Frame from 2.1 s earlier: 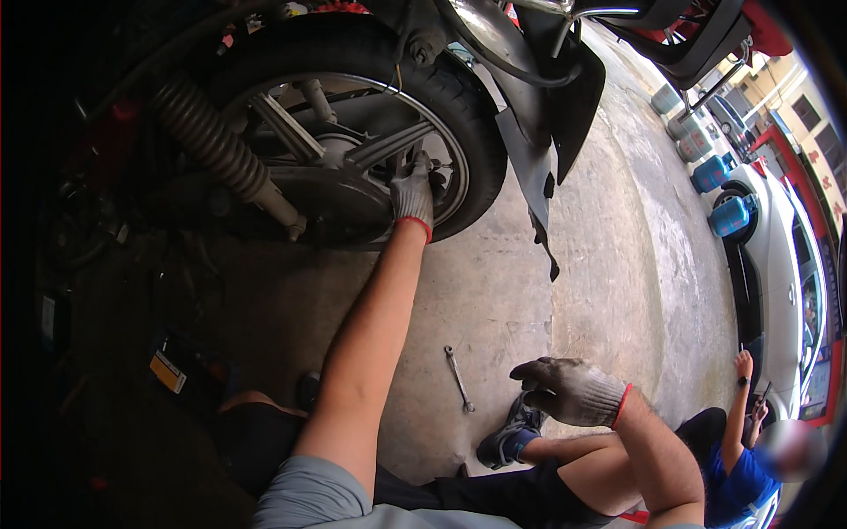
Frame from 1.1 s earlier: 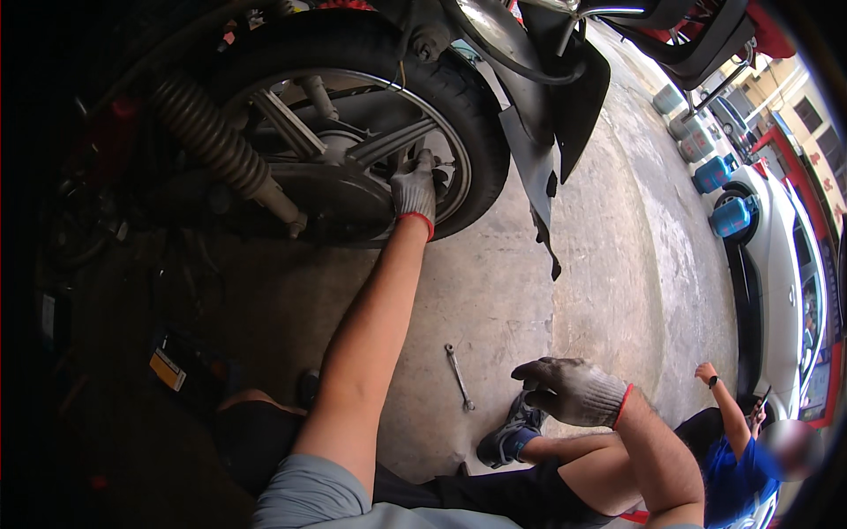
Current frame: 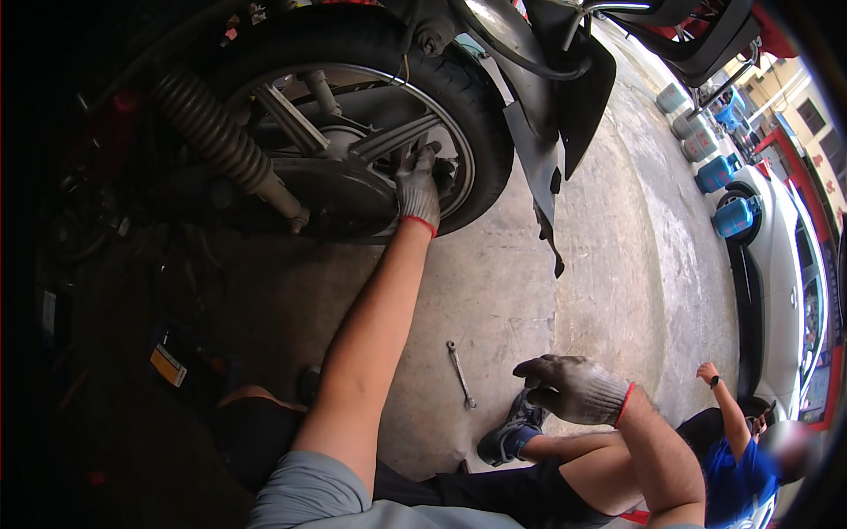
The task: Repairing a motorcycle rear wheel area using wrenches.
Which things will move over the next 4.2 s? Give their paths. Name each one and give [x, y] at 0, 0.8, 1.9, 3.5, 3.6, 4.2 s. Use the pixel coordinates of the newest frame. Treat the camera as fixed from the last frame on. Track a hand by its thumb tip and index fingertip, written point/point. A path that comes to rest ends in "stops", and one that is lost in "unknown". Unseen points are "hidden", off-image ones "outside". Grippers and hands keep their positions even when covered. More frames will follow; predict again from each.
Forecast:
left hand: [427, 144]/[434, 148] [433, 146]/[436, 152] [431, 144]/[435, 145] [284, 324]/[284, 329] [278, 330]/[278, 335] [273, 346]/[273, 350]
right hand: [534, 396]/[523, 372] [534, 396]/[522, 374] [534, 395]/[523, 371] [545, 387]/[525, 363] [545, 383]/[525, 360] [541, 368]/[524, 350]

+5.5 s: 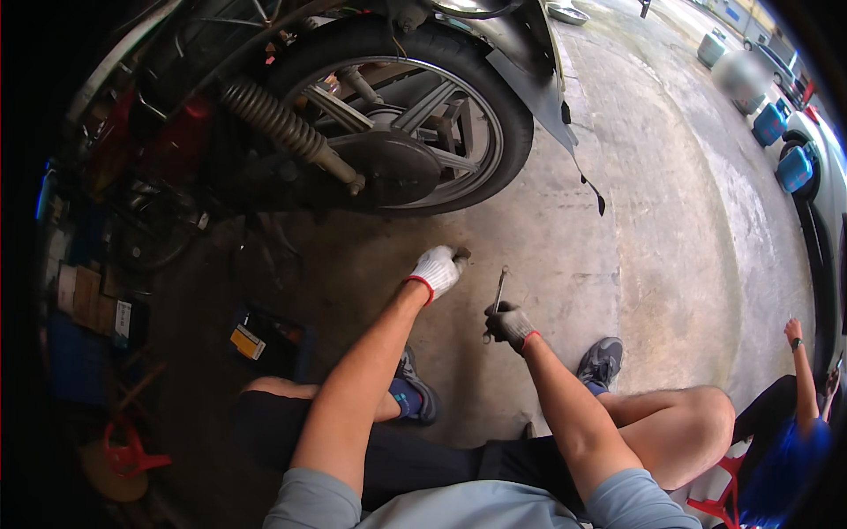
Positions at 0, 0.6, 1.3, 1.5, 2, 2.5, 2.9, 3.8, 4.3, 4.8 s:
long silver double-ended wrench: [496, 303] [460, 272] [484, 234] [493, 230] [498, 229] [474, 194] [483, 169] [481, 164] [480, 164] [472, 160]
left hand: [462, 260]/[461, 256] [465, 238]/[464, 231] [448, 207]/[447, 194] [452, 209]/[450, 200] [473, 243]/[467, 249] [462, 197]/[462, 184] [474, 180]/[462, 157] [476, 177]/[462, 152] [470, 170]/[459, 151] [458, 149]/[452, 144]
right hand: [490, 319]/[487, 313] [453, 286]/[445, 281] [475, 235]/[461, 240] [488, 230]/[469, 229] [496, 230]/[477, 227] [469, 197]/[470, 197] [468, 175]/[475, 173] [473, 168]/[471, 167] [476, 162]/[473, 170] [478, 153]/[472, 156]

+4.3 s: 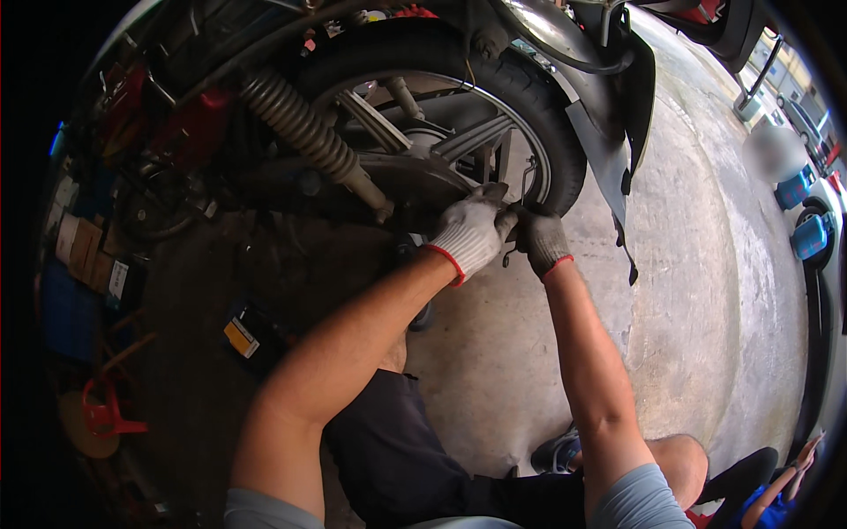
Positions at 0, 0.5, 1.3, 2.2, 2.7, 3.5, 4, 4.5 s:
long silver double-ended wrench: [520, 212] [516, 209] [520, 211] [522, 208] [501, 195] [522, 201] [520, 208] [506, 189]
left hand: [509, 216]/[500, 192] [502, 193]/[494, 183] [498, 191]/[489, 183] [503, 198]/[493, 187] [486, 183]/[490, 190] [495, 193]/[486, 191] [497, 198]/[487, 193] [480, 195]/[475, 196]
right hand: [515, 205]/[510, 212] [520, 198]/[513, 201] [509, 207]/[508, 214] [516, 202]/[514, 208] [510, 179]/[505, 177] [516, 195]/[516, 196] [516, 194]/[515, 211] [507, 172]/[503, 160]

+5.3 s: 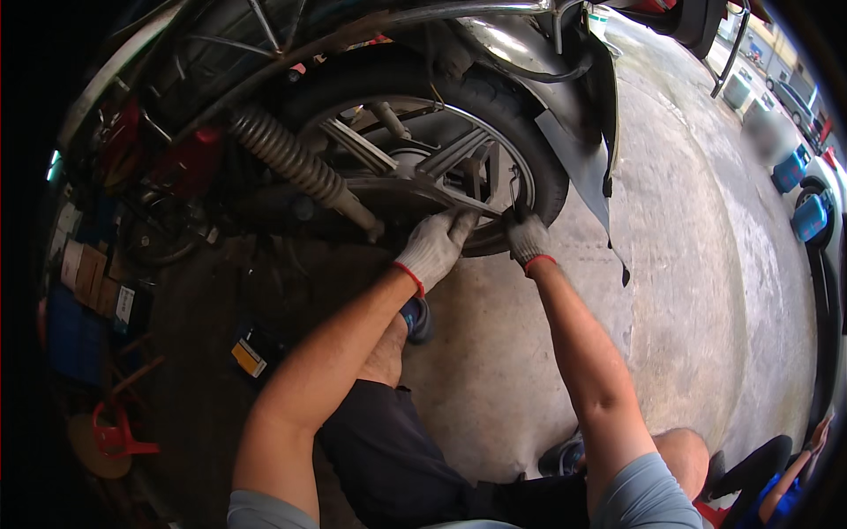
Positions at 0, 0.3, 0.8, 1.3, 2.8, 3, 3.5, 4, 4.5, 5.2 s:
long silver double-ended wrench: [513, 212] [500, 215] [503, 221] [510, 211] [509, 211] [509, 213] [500, 216] [502, 221] [509, 212] [488, 214]
right hand: [507, 210]/[512, 211] [504, 200]/[495, 201] [489, 215]/[488, 220] [506, 210]/[510, 215] [500, 209]/[504, 213] [502, 214]/[504, 218] [499, 206]/[491, 208] [491, 216]/[489, 225] [505, 213]/[508, 215] [481, 202]/[473, 212]

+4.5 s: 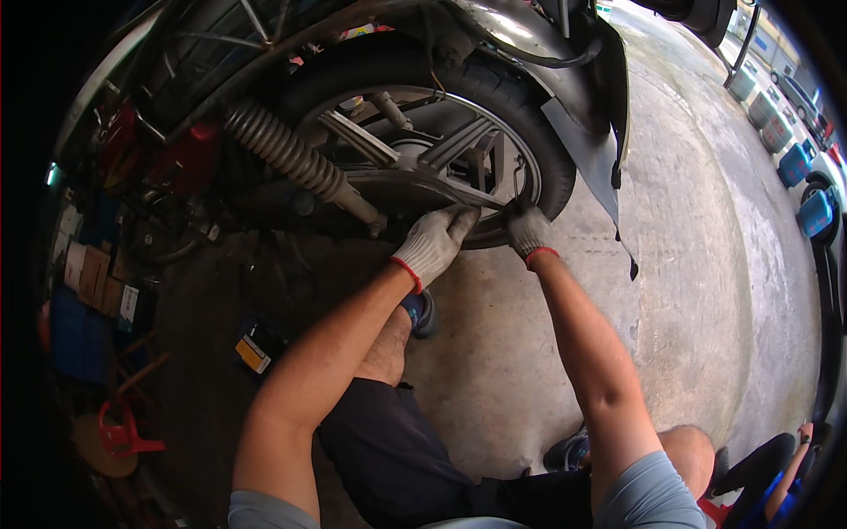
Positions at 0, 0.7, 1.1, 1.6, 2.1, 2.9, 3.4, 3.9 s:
long silver double-ended wrench: [515, 204] [493, 207] [512, 208] [515, 204] [517, 207] [512, 208] [514, 207] [493, 197]
right hand: [510, 204]/[514, 207] [486, 194]/[478, 204] [503, 209]/[505, 212] [509, 207]/[512, 209] [511, 210]/[510, 213] [501, 210]/[503, 213] [507, 210]/[508, 214] [500, 174]/[489, 174]

